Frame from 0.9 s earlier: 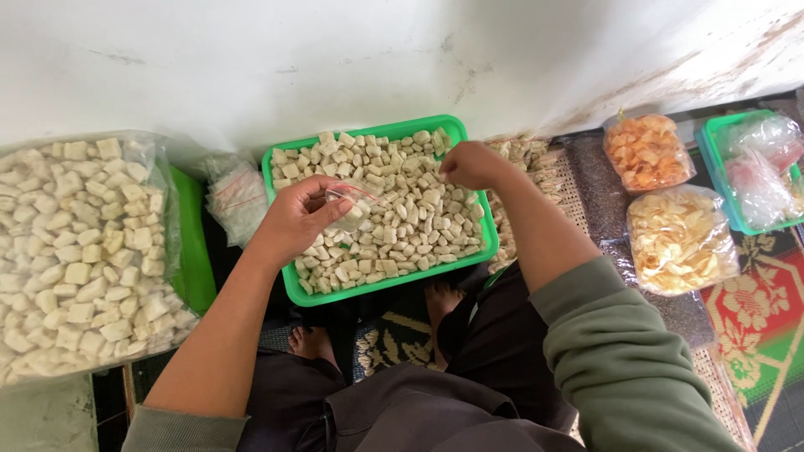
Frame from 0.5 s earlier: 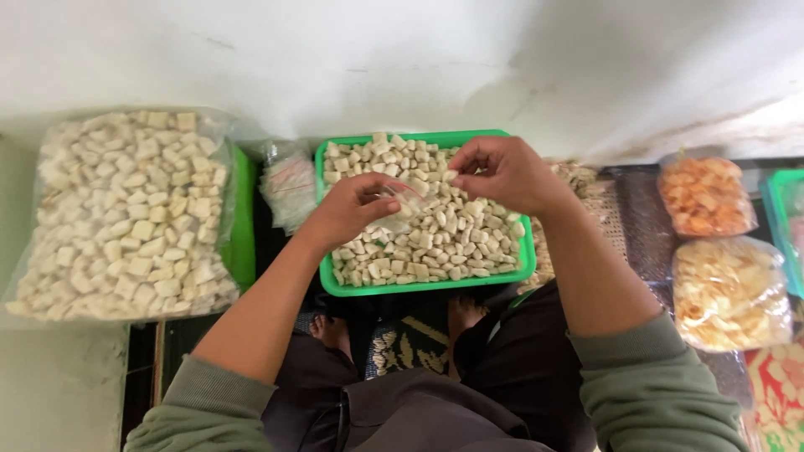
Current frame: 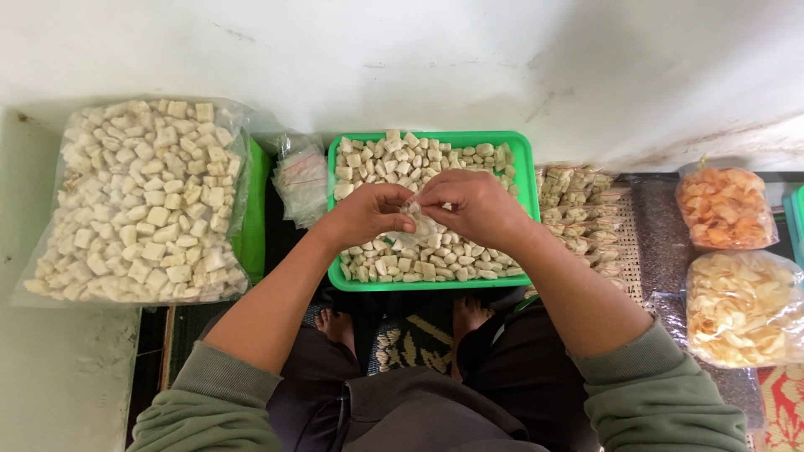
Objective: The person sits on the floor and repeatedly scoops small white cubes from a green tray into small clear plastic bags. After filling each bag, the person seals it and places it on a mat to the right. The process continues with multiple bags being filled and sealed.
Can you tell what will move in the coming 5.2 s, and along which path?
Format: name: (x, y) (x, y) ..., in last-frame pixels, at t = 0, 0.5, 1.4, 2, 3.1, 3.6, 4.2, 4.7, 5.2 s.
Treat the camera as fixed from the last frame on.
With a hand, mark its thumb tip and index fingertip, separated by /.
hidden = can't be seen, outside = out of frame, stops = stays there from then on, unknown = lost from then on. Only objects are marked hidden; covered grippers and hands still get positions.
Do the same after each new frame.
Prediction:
small clear plastic bag of white cubes: (416, 226) (415, 229) (407, 219) (407, 221) (551, 288) (612, 323) (552, 339) (536, 331) (541, 329)
left hand: (420, 232)/(425, 206) (418, 235)/(421, 205) (412, 193)/(414, 193) (411, 187)/(410, 197) (440, 226)/(448, 226) (347, 226)/(348, 217) (333, 192)/(333, 182) (351, 203)/(352, 190) (349, 204)/(351, 191)
right hand: (420, 209)/(415, 205) (426, 215)/(425, 213) (430, 200)/(420, 190) (420, 203)/(417, 196) (568, 277)/(566, 276) (625, 320)/(626, 331) (560, 339)/(552, 331) (547, 330)/(533, 323) (555, 334)/(542, 317)

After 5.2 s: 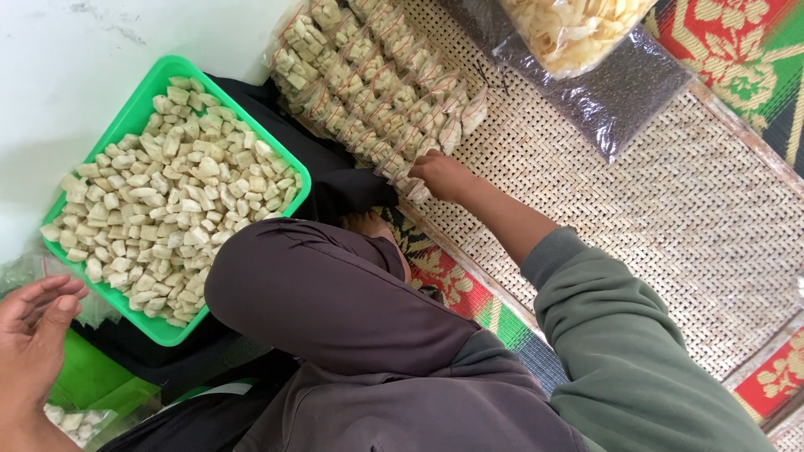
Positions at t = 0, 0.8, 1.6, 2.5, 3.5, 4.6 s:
small empty clear plastic bag: hidden hidden (44, 244) outside (5, 243) (8, 245)
left hand: (69, 295)/(65, 279) (69, 270)/(74, 254) (69, 252)/(40, 250) outside (1, 267)/(2, 254) (27, 270)/(17, 259)
right hand: (429, 181)/(407, 177) (333, 204)/(327, 198) (115, 276)/(122, 269) (76, 249)/(69, 247) (34, 248)/(34, 248) (41, 263)/(48, 266)

